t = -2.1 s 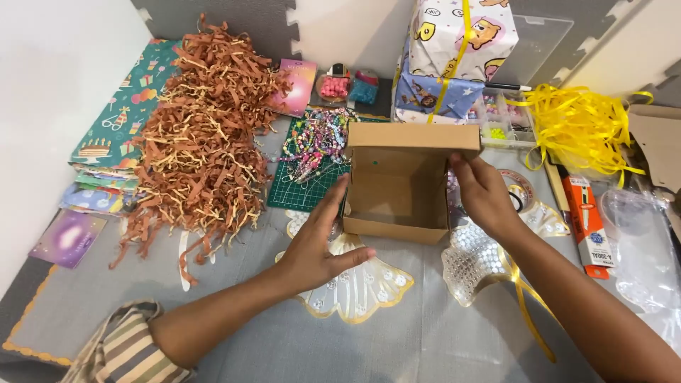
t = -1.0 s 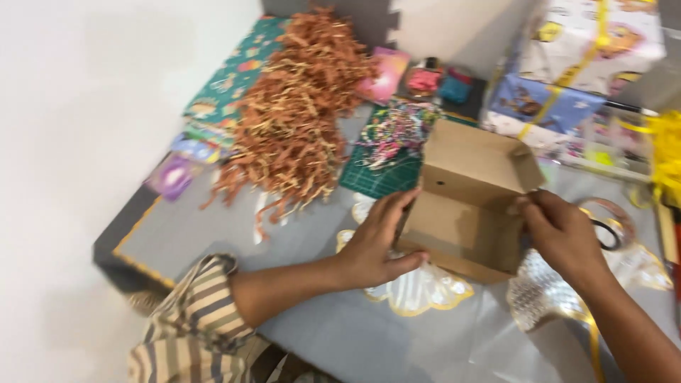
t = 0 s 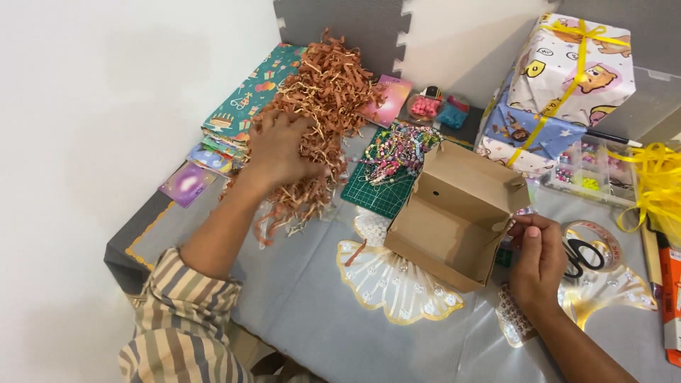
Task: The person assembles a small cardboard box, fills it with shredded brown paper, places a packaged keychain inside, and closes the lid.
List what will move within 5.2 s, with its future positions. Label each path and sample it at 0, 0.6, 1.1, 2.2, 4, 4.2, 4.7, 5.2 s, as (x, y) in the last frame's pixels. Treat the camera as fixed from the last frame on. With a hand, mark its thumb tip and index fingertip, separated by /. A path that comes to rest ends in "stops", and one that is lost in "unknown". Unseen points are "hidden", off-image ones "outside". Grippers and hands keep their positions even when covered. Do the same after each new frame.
bunch of shredded brown paper: hidden (336, 69) (328, 36) (329, 59) (442, 84) (503, 104) (428, 190) (407, 197)
left hand: (328, 172)/(313, 122) (314, 79)/(325, 51) (308, 30)/(300, 2) (318, 60)/(309, 33) (371, 19)/(375, 26) (423, 31)/(428, 18) (392, 171)/(382, 128) (384, 192)/(372, 152)
right hand: (535, 227)/(519, 219) (527, 232)/(510, 223) (518, 236)/(501, 229) (515, 237)/(497, 229) (394, 211)/(464, 123) (413, 191)/(417, 147) (476, 239)/(481, 205) (441, 288)/(448, 282)

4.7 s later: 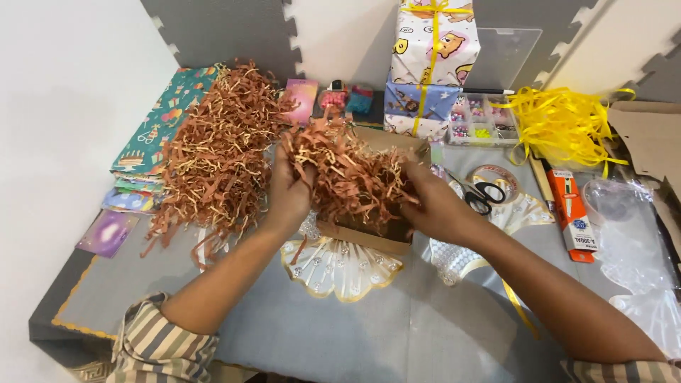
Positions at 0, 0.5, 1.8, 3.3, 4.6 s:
bunch of shredded brown paper: (349, 173) (335, 185) (384, 202) (389, 199) (393, 198)
left hand: (312, 164)/(292, 127) (312, 186)/(291, 152) (373, 211)/(381, 180) (366, 197)/(368, 191) (301, 238)/(296, 235)
right hand: (401, 205)/(398, 174) (382, 257)/(387, 251) (395, 208)/(392, 173) (391, 215)/(390, 157) (399, 200)/(397, 165)

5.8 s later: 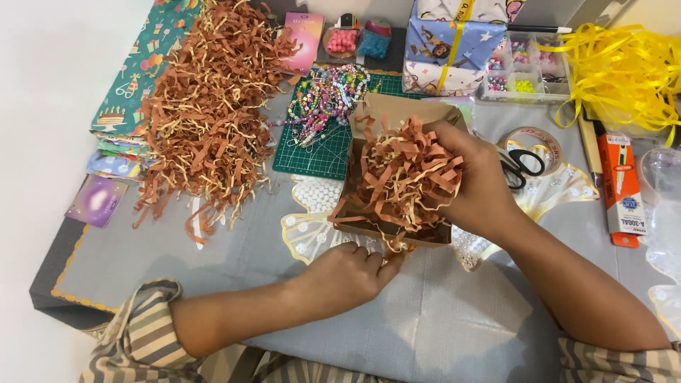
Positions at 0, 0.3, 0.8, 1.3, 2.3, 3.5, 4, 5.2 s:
bunch of shredded brown paper: (408, 178) (407, 173) (403, 161) (397, 170) (404, 159) (399, 156) (404, 164) (394, 168)
left hand: (373, 263)/(393, 255) (378, 249)/(384, 245) (350, 201)/(339, 171) (335, 212)/(331, 214) (349, 164)/(361, 130) (363, 151)/(390, 113) (358, 177)/(378, 141) (369, 177)/(402, 91)
right hand: (416, 179)/(411, 145) (413, 184)/(411, 135) (426, 182)/(433, 105) (420, 185)/(425, 113) (440, 150)/(440, 110) (404, 195)/(417, 113) (445, 168)/(427, 127) (416, 153)/(424, 104)

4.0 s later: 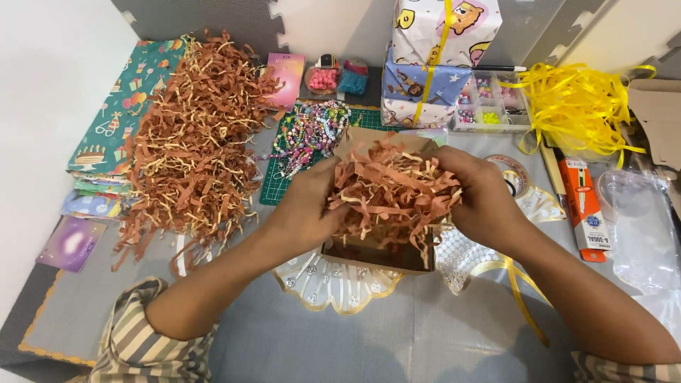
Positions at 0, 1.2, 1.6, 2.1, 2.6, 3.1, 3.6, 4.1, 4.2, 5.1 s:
bunch of shredded brown paper: (392, 194) (383, 198) (395, 191) (400, 200) (382, 204) (392, 185) (385, 195) (384, 187) (384, 207) (403, 203)
left hand: (349, 207)/(366, 173) (360, 207)/(387, 128) (327, 200)/(340, 177) (402, 238)/(388, 114) (390, 220)/(377, 162) (352, 206)/(354, 174) (381, 204)/(383, 168) (341, 178)/(347, 163) (371, 207)/(378, 190) (395, 242)/(386, 181)
right hand: (429, 196)/(411, 159) (402, 183)/(408, 138) (451, 175)/(439, 151) (405, 219)/(397, 147) (392, 246)/(391, 185) (446, 173)/(434, 157) (391, 229)/(392, 154) (422, 207)/(419, 152) (395, 230)/(387, 163) (410, 209)/(409, 190)

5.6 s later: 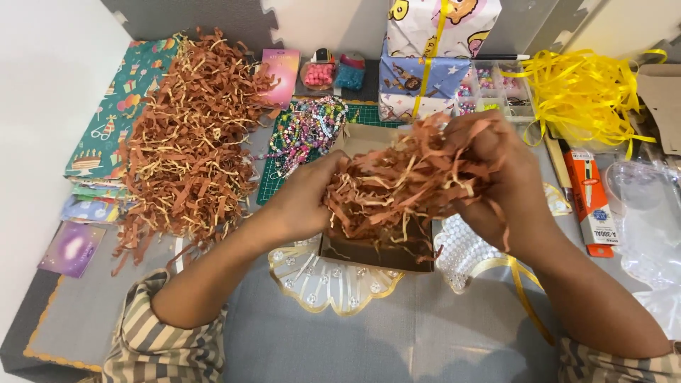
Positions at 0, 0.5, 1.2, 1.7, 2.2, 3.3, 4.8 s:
bunch of shredded brown paper: (404, 183) (379, 205) (388, 226) (386, 236) (374, 225) (389, 206) (386, 230)
left hand: (356, 208)/(363, 164) (361, 207)/(368, 168) (382, 268)/(384, 234) (378, 256)/(371, 251) (352, 203)/(366, 179) (402, 272)/(375, 180) (354, 245)/(365, 203)
right hand: (449, 179)/(448, 155) (413, 205)/(402, 189) (416, 195)/(411, 188) (385, 168)/(379, 169) (433, 211)/(391, 186) (420, 205)/(402, 173) (484, 259)/(487, 237)

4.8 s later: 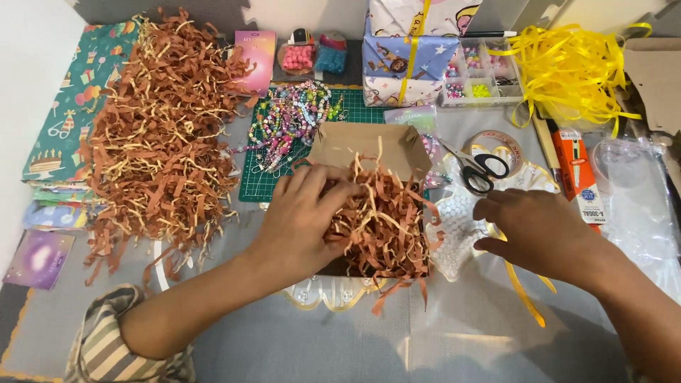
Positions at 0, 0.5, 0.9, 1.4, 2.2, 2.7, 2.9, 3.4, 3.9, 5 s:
bunch of shredded brown paper: (379, 223) (373, 229) (364, 216) (349, 223) (354, 230) (361, 203) (355, 214) (356, 215) (349, 209) (357, 205)
left hand: (346, 241)/(355, 196) (369, 308)/(365, 261) (348, 245)/(341, 236) (306, 186)/(309, 182) (354, 242)/(349, 205) (326, 215)/(311, 217) (352, 241)/(326, 215) (330, 229)/(318, 217) (311, 214)/(315, 189) (350, 232)/(324, 212)
right hand: (477, 246)/(480, 223) (433, 242)/(432, 244) (402, 195)/(392, 185) (366, 247)/(375, 234) (378, 228)/(368, 224) (395, 193)/(400, 200) (377, 220)/(385, 222) (408, 204)/(400, 216) (388, 229)/(385, 201) (406, 188)/(414, 184)

